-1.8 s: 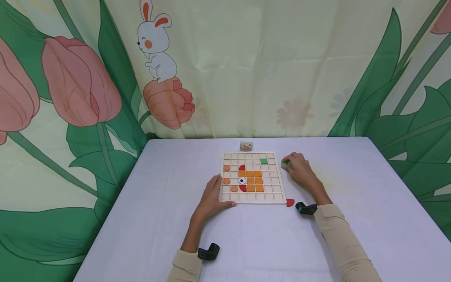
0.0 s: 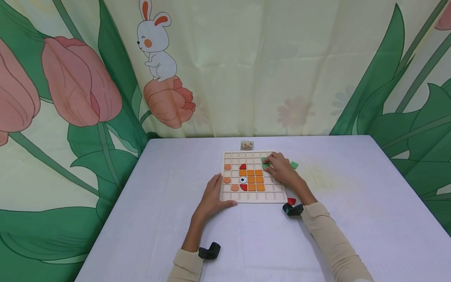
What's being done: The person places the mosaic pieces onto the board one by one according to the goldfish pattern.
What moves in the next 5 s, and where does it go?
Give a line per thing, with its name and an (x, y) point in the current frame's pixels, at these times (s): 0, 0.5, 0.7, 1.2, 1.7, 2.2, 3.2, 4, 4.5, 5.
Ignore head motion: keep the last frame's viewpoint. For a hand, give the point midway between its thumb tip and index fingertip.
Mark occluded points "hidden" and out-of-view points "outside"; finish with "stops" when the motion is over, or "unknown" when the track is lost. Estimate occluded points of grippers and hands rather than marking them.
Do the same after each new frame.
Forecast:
green square tile: (295, 165) (295, 165) (295, 165) (295, 165) (294, 165) (294, 165) (281, 166) (274, 166) stops
right hand: (267, 166) (266, 166) (266, 166) (267, 166) (283, 162) (295, 166) (281, 166) (275, 166) stops

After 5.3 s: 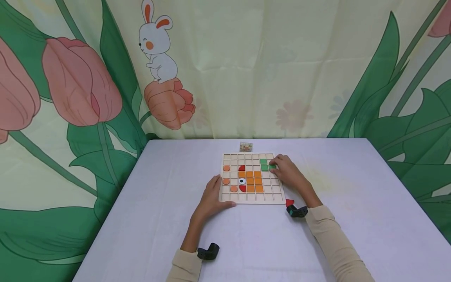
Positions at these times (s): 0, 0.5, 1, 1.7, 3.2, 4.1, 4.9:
red quarter-circle tile: (290, 202) (290, 202) (290, 202) (290, 202) (290, 195) (272, 188) (268, 188)
right hand: (273, 169) (273, 168) (273, 168) (284, 186) (290, 199) (272, 191) (267, 190)

